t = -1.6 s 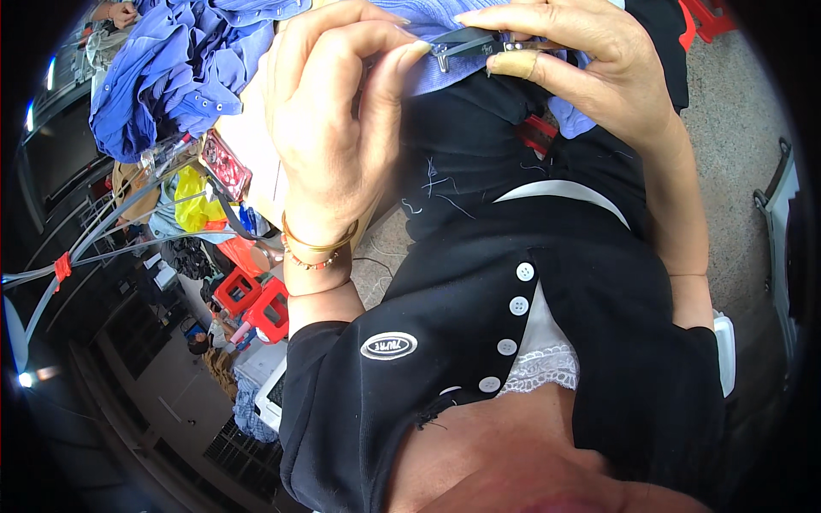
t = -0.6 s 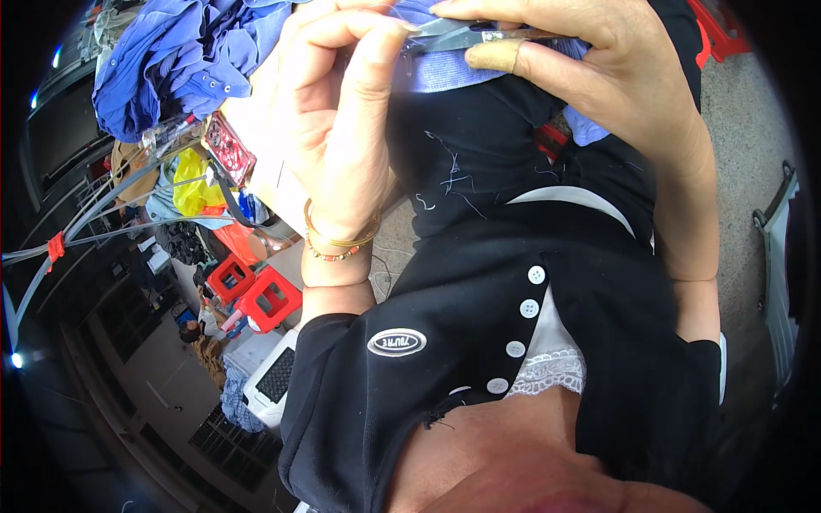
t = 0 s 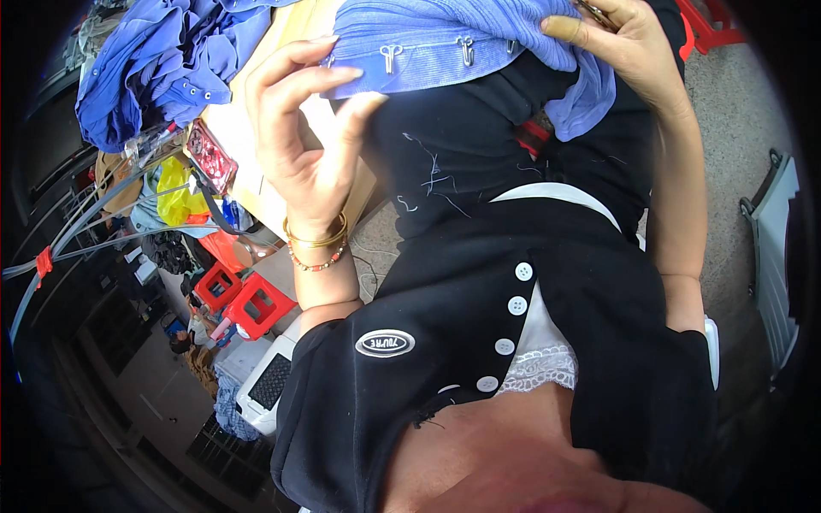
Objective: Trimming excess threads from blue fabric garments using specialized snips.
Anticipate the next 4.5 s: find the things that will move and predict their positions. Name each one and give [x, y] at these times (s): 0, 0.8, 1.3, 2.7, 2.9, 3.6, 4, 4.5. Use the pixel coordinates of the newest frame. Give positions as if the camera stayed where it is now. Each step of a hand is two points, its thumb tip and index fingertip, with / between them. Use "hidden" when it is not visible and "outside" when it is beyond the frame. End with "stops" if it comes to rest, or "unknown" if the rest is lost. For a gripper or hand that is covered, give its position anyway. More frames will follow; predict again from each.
blue ribbed garment with metal hooks: [462, 32] [443, 8] [425, 40] [413, 78] [410, 86] [373, 80] [380, 71] [410, 48]
metal thread snips: [593, 13] [602, 47] hidden [432, 55] [434, 56] [391, 32] [390, 8] outside
left hand: [387, 97]/[346, 65] [325, 102]/[308, 94] [212, 149]/[195, 148] [352, 69]/[344, 57] [345, 72]/[335, 59] [288, 70]/[292, 54] [180, 133]/[223, 117] [328, 73]/[325, 49]
right hand: [550, 25]/[559, 9] [534, 55]/[543, 9] unknown

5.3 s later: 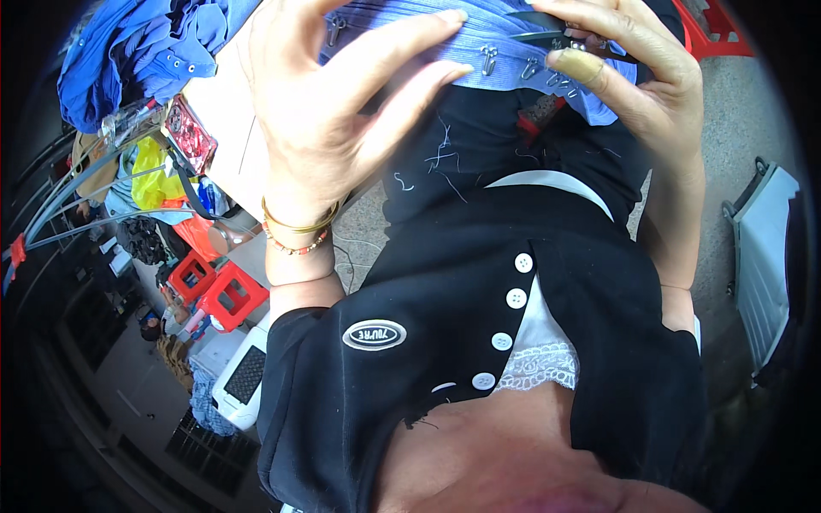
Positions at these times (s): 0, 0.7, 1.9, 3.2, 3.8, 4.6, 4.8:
blue ribbed garment with metal hooks: [481, 38] [486, 28] [459, 39] [432, 25] [430, 32] [416, 33] [405, 33]
metal thread snips: [571, 40] [537, 54] hidden outside outside [417, 2] outside
left hand: [432, 36]/[447, 7] [429, 30]/[433, 21] [327, 25]/[311, 2] [365, 35]/[360, 22] [358, 38]/[355, 10] [349, 26]/[332, 15] [337, 22]/[328, 13]
right hand: [554, 64]/[544, 5] [536, 74]/[527, 14] outside [481, 9]/outside [483, 34]/outside [429, 25]/outside [423, 21]/outside

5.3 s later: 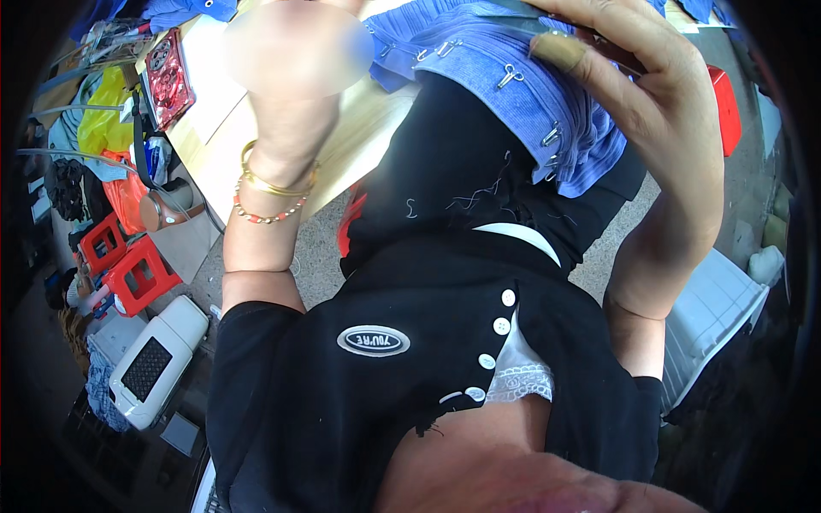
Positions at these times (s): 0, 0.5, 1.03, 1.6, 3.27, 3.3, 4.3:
blue ribbed garment with metal hooks: [513, 64] [557, 112] [555, 93] [540, 91] [538, 117] [539, 117] [508, 98]
metal thread snips: [552, 23] [622, 92] [582, 133] [584, 131] [560, 93] [562, 93] hidden
left hand: outside [495, 113]/[527, 64] [490, 64]/[515, 60] [495, 59]/[501, 47] [483, 73]/[474, 54] [484, 72]/[474, 53] [390, 18]/[392, 9]
right hand: [547, 48]/[538, 2] [596, 102]/[608, 58] [570, 156]/[591, 102] [572, 144]/[589, 105] [566, 110]/[577, 69] [567, 110]/[576, 68] outside

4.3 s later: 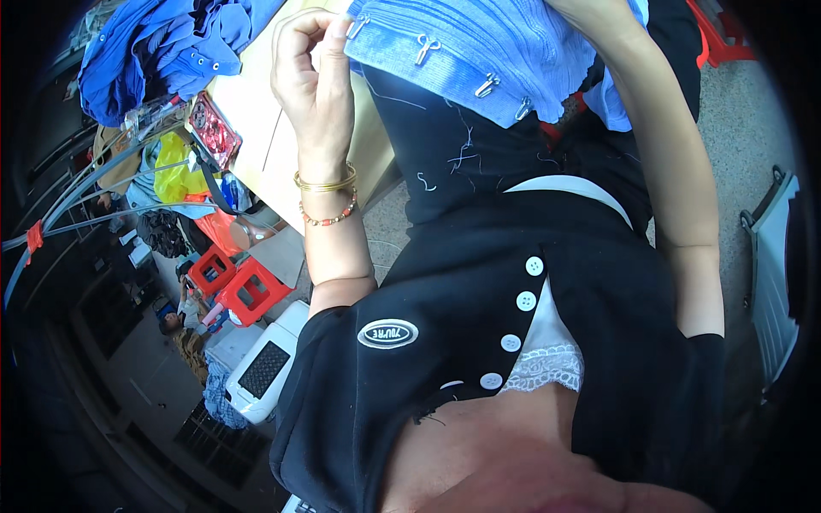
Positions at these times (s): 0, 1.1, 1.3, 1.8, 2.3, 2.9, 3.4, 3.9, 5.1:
blue ribbed garment with metal hooks: [475, 45] [469, 15] [456, 5] [449, 6] [446, 3] outside [431, 15] [425, 33] [407, 28]
metal thread snips: hidden hidden hidden [595, 22] [572, 75] [592, 67] outside outside outside
left hand: [333, 28]/[331, 19] [353, 38]/[353, 19] [357, 49]/[355, 46] [372, 56]/[363, 26] [336, 41]/[333, 30] [359, 43]/[350, 17] [349, 30]/[344, 19] [345, 27]/[339, 24] [324, 36]/[327, 24]

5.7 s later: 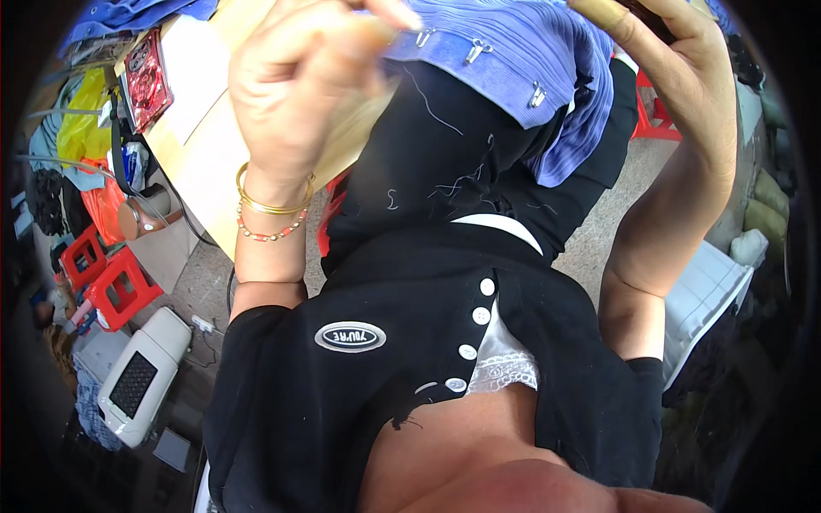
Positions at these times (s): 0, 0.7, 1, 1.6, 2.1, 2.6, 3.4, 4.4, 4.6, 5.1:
blue ribbed garment with metal hooks: [513, 51] [528, 58] [528, 60] [533, 63] [498, 60] [521, 60] [503, 82] [590, 29] [595, 22] [575, 23]
metal thread snips: [639, 15] [584, 91] [575, 92] [566, 96] [601, 86] [591, 88] [604, 95] [635, 86] [641, 81] [626, 50]
left hand: [405, 60]/[390, 44] [469, 43]/[482, 34] [474, 45]/[483, 33] [483, 57]/[502, 47] [494, 205]/[446, 178] [476, 73]/[493, 37] [453, 161]/[467, 126] outside outside outside
right hand: [566, 2]/outside [561, 109]/[570, 61] [560, 112]/[573, 61] [555, 116]/[563, 66] [578, 101]/[584, 59] [572, 114]/[590, 65] [569, 102]/[577, 53] [607, 77]/[610, 63] [615, 72]/[627, 49] [604, 50]/[624, 26]

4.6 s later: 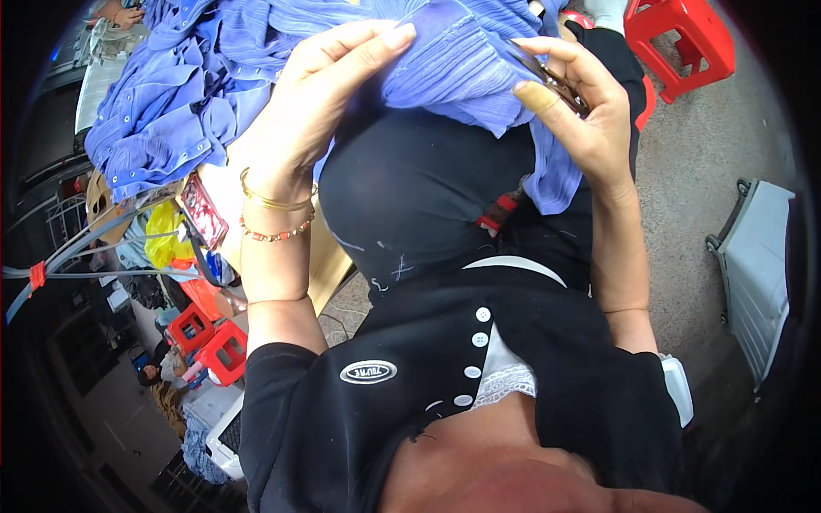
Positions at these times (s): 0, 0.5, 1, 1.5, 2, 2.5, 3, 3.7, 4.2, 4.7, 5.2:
blue ribbed garment with metal hooks: [455, 58] [452, 65] [456, 71] [453, 72] [438, 69] [464, 72] [474, 74] [476, 95] [457, 131] [428, 144] [406, 138]
metal thread snips: [552, 80] [516, 54] [509, 60] [513, 65] [494, 43] [590, 44] [560, 64] [580, 110] [569, 157] [511, 140] [467, 158]
left hand: [398, 43]/[418, 34] [386, 35]/[402, 28] [397, 40]/[415, 39] [398, 43]/[417, 42] [397, 38]/[419, 30] [394, 70]/[412, 56] [425, 55]/[439, 41] [412, 138]/[424, 95] [408, 174]/[408, 135] [351, 146]/[357, 133] [341, 145]/[334, 115]
right hand: [515, 91]/[516, 53] [494, 73]/[497, 29] [490, 80]/[488, 41] [498, 86]/[493, 47] [486, 62]/[485, 40] [555, 51]/[550, 41] [533, 72]/[530, 63] [541, 125]/[550, 113] [522, 174]/[529, 158] [505, 155]/[499, 108] [467, 184]/[446, 139]

